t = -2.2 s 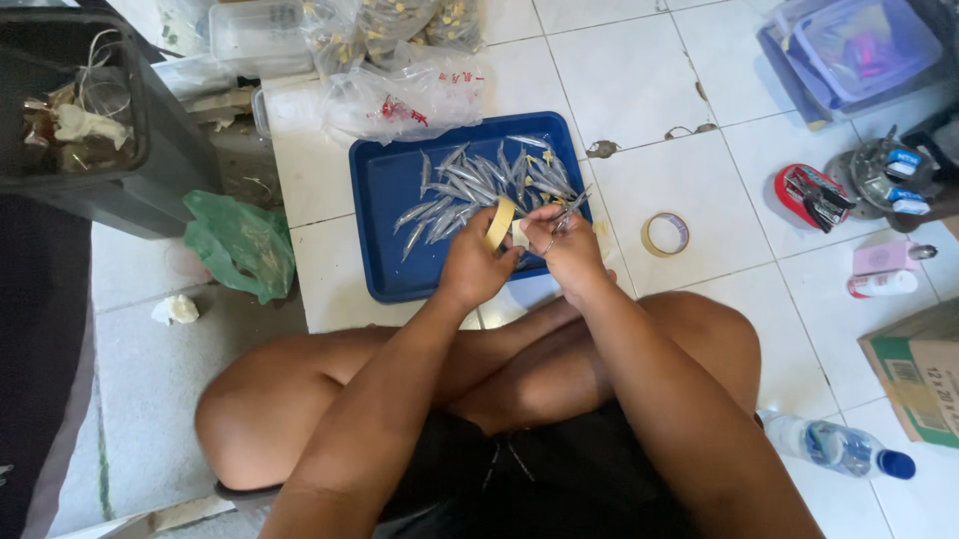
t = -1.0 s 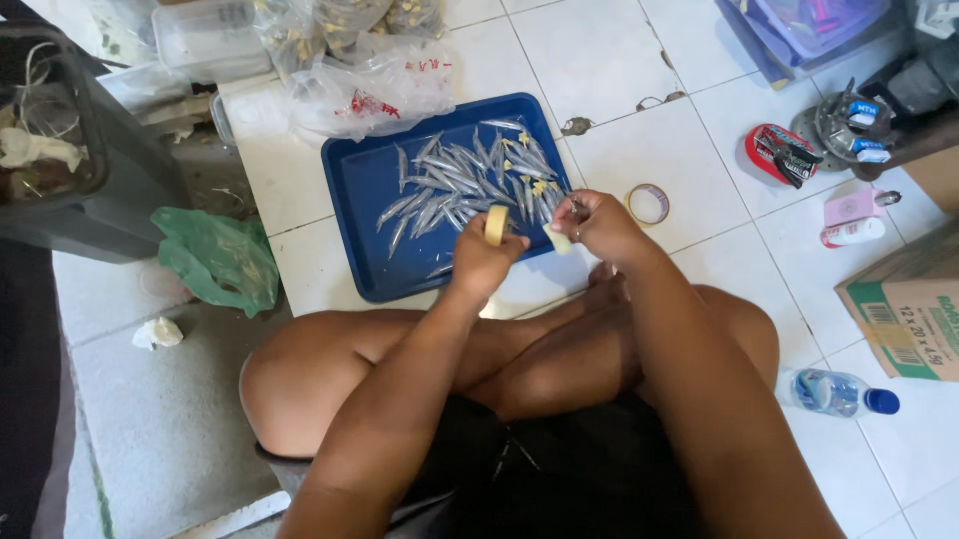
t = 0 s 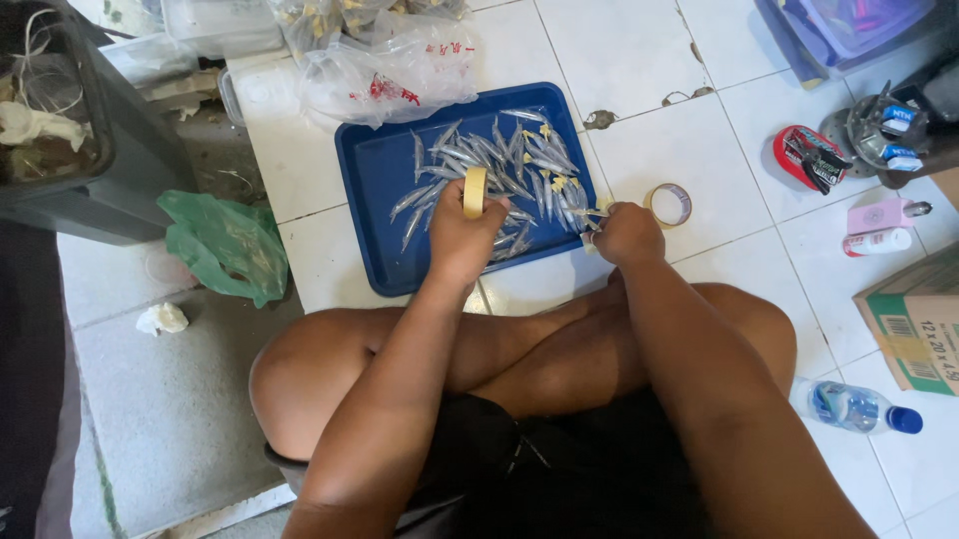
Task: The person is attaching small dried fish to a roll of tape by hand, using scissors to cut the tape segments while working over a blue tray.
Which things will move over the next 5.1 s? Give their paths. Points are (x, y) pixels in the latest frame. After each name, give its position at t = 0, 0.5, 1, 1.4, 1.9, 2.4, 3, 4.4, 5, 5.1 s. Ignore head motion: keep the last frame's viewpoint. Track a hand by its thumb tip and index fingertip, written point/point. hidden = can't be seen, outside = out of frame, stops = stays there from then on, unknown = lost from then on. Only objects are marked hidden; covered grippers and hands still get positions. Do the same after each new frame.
yellow masking tape roll: (475, 192) (474, 189) (532, 204) (530, 210) (543, 211) (506, 214) (491, 194) (551, 210) (558, 214) (565, 219)
small metal scissors: (590, 219) (593, 226) (616, 200) (574, 230) (577, 213) (544, 257) (542, 252) (576, 251) stops
left hand: (505, 200)/(487, 189) (497, 202)/(487, 185) (560, 226)/(556, 234) (559, 240)/(549, 227) (554, 251)/(551, 239) (520, 233)/(516, 233) (503, 209)/(508, 182) (551, 241)/(560, 221) (553, 251)/(568, 227) (556, 257)/(573, 234)
right hand: (596, 236)/(603, 227) (600, 240)/(606, 233) (592, 203)/(601, 189) (559, 217)/(560, 206) (575, 219)/(582, 207) (546, 258)/(548, 247) (535, 265)/(530, 238) (628, 245)/(589, 322) (642, 246)/(599, 326) (639, 249)/(594, 328)

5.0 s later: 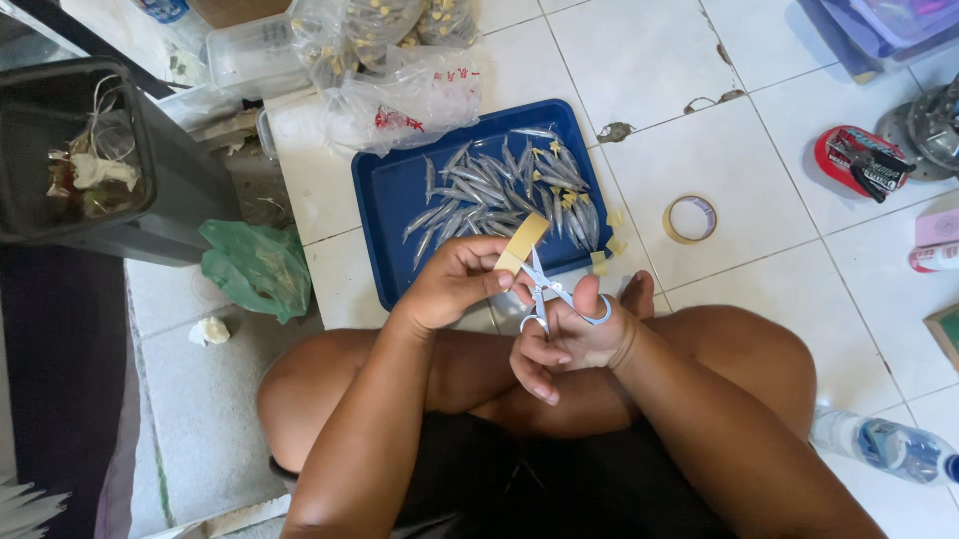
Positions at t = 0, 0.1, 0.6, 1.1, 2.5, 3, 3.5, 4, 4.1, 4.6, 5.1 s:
yellow masking tape roll: (521, 244) (528, 250) (531, 247) (519, 242) (502, 233) (502, 239) (507, 241) (518, 249) (511, 248) (484, 240) (487, 239)
small metal scissors: (542, 283) (541, 286) (538, 286) (538, 293) (603, 225) (573, 256) (571, 256) (591, 233) (607, 219) (596, 244) (586, 246)
cut piece of yellow tape: hidden hidden hidden hidden (512, 247) (515, 241) (519, 242) (544, 233) (557, 224) (579, 263) (573, 265)
left hand: (516, 281)/(533, 257) (518, 288)/(538, 264) (517, 286)/(539, 266) (516, 279)/(527, 265) (519, 243)/(492, 218) (500, 226)/(490, 210) (512, 233)/(508, 206) (523, 237)/(522, 209) (514, 231)/(514, 210) (494, 225)/(488, 208) (494, 227)/(486, 210)
right hand: (604, 278)/(566, 357) (601, 280)/(562, 359) (598, 286)/(570, 352) (594, 307)/(537, 392) (551, 226)/(546, 223) (522, 255)/(535, 227) (523, 250)/(532, 221) (542, 234)/(545, 223) (560, 216)/(563, 209) (584, 255)/(592, 262) (583, 261)/(597, 264)

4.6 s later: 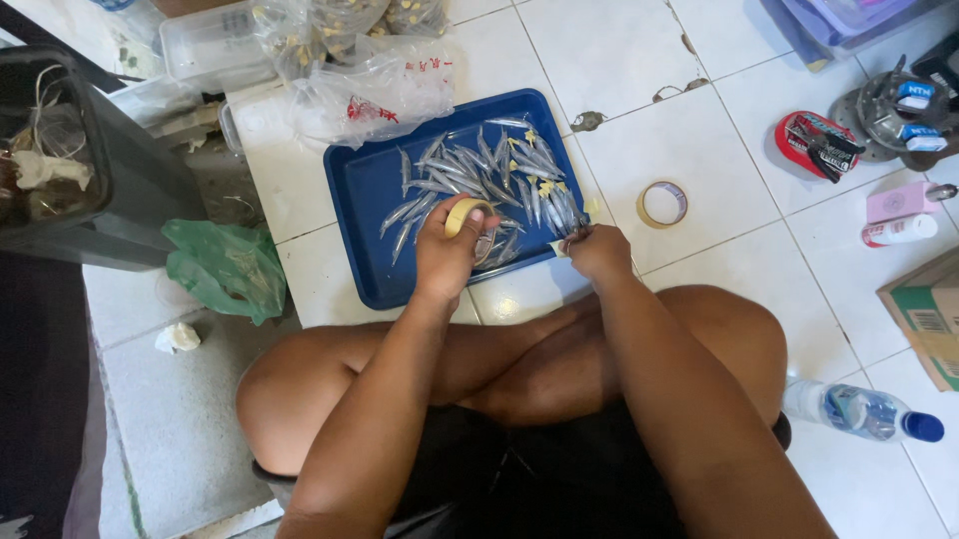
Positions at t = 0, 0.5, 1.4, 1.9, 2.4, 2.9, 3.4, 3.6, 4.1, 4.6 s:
yellow masking tape roll: (469, 226) (471, 225) (458, 221) (475, 209) (490, 207) (494, 217) (482, 208) (475, 208) (474, 206) (473, 198)
small metal scissors: (577, 229) (568, 230) (568, 229) (570, 207) (533, 229) (528, 226) (531, 233) (513, 251) (505, 255) (492, 268)
left hand: (478, 211)/(471, 193) (478, 213)/(469, 196) (473, 210)/(473, 220) (490, 230)/(497, 215) (516, 231)/(522, 216) (515, 251)/(514, 228) (499, 232)/(498, 235) (482, 227)/(490, 223) (476, 214)/(490, 201) (476, 214)/(485, 193)
right hand: (566, 240)/(573, 247) (566, 245)/(579, 248) (574, 242)/(577, 246) (561, 218)/(574, 223) (510, 215)/(514, 203) (525, 222)/(526, 218) (521, 219)/(519, 219) (504, 235)/(503, 233) (494, 245)/(496, 246) (490, 263)/(486, 248)

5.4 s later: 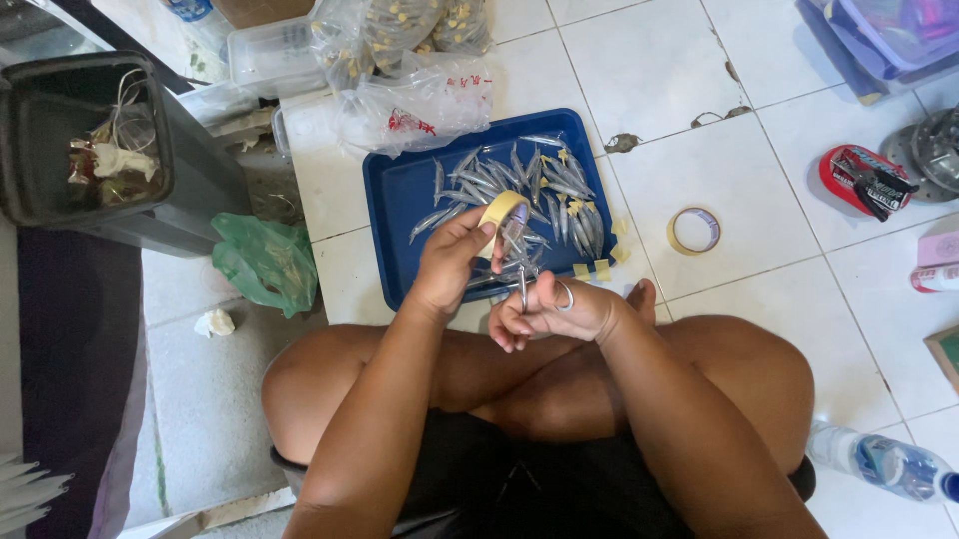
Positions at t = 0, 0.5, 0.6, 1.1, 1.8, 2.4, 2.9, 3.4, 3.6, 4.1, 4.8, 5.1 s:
yellow masking tape roll: (505, 217) (515, 228) (514, 228) (515, 228) (515, 229) (514, 231) (521, 236) (518, 238) (516, 238) (484, 208) (495, 216) (523, 231)
small metal scissors: (524, 266) (526, 263) (525, 264) (525, 263) (528, 262) (531, 266) (528, 271) (525, 279) (521, 285) (573, 232) (569, 236) (582, 228)
cut piece of yellow tape: hidden hidden hidden hidden hidden hidden hidden hidden hidden (491, 221) (535, 247) (549, 256)
left hand: (493, 227)/(508, 208) (496, 239)/(518, 218) (497, 238)/(520, 217) (497, 235)/(520, 215) (498, 238)/(519, 218) (506, 254)/(531, 221) (513, 270)/(536, 233) (508, 270)/(534, 236) (505, 269)/(533, 237) (499, 233)/(491, 199) (519, 246)/(505, 209) (539, 269)/(534, 222)
right hand: (547, 269)/(523, 333) (561, 266)/(528, 331) (562, 266)/(529, 332) (565, 267)/(532, 333) (573, 264)/(539, 335) (587, 258)/(555, 337) (584, 265)/(556, 340) (563, 286)/(561, 350) (537, 288)/(559, 345) (526, 239)/(520, 249) (517, 237)/(526, 227) (542, 232)/(548, 223)

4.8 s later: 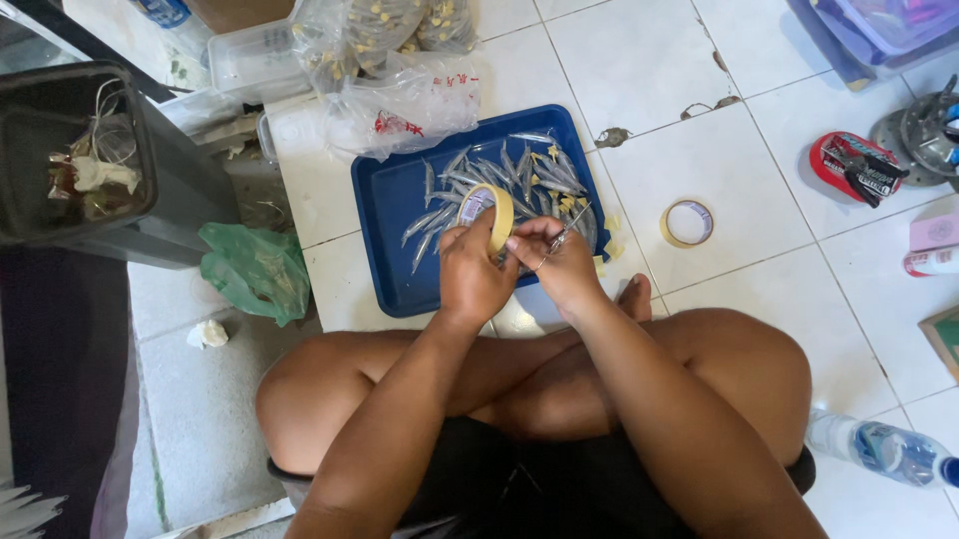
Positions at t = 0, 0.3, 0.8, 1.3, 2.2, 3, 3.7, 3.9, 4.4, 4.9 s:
yellow masking tape roll: (487, 219) (515, 233) (488, 233) (490, 235) (495, 237) (467, 226) (490, 238) (492, 237) (511, 237) (480, 232)
small metal scissors: (562, 237) (576, 228) (581, 250) (563, 252) (551, 248) (553, 262) (537, 247) (536, 253) (547, 236) (512, 276)
cut piece of yellow tape: (528, 248) (544, 256) (565, 267) (555, 278) (551, 274) (554, 280) hidden hidden hidden hidden
left hand: (512, 248)/(496, 212) (533, 271)/(526, 224) (501, 248)/(495, 218) (506, 244)/(497, 222) (506, 246)/(498, 227) (492, 246)/(485, 218) (521, 255)/(517, 248) (521, 263)/(516, 257) (522, 270)/(517, 269) (487, 239)/(498, 239)
right hand: (510, 239)/(518, 229) (535, 233)/(541, 224) (567, 259)/(574, 250) (562, 274)/(569, 270) (558, 271)/(572, 262) (569, 280)/(576, 264) (524, 244)/(524, 227) (519, 238)/(520, 231) (544, 239)/(546, 231) (514, 274)/(508, 264)

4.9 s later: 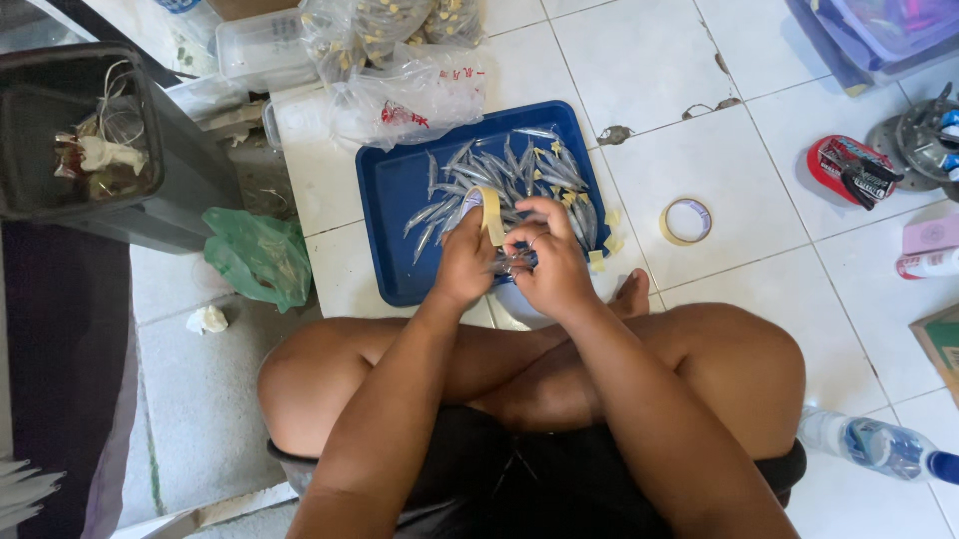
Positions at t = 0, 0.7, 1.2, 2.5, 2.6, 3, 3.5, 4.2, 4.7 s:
yellow masking tape roll: (484, 217) (489, 206) (500, 219) (512, 228) (510, 230) (512, 236) (518, 242) (485, 206) (507, 234)
small metal scissors: (514, 260) (547, 250) (520, 254) (514, 254) (513, 256) (510, 273) (515, 275) (586, 223) (572, 244)
cut piece of yellow tape: hidden hidden hidden hidden hidden hidden (494, 264) (508, 222) (510, 230)
left hand: (491, 224)/(501, 225) (490, 219)/(505, 196) (482, 226)/(518, 210) (488, 253)/(529, 236) (484, 256)/(528, 237) (482, 258)/(527, 243) (497, 259)/(525, 241) (507, 226)/(500, 197) (519, 238)/(521, 219)
right hand: (516, 259)/(511, 249) (511, 264)/(520, 270) (562, 261)/(516, 325) (569, 245)/(543, 321) (563, 249)/(547, 326) (531, 268)/(545, 341) (545, 289)/(491, 358) (530, 232)/(528, 214) (524, 228)/(525, 223)

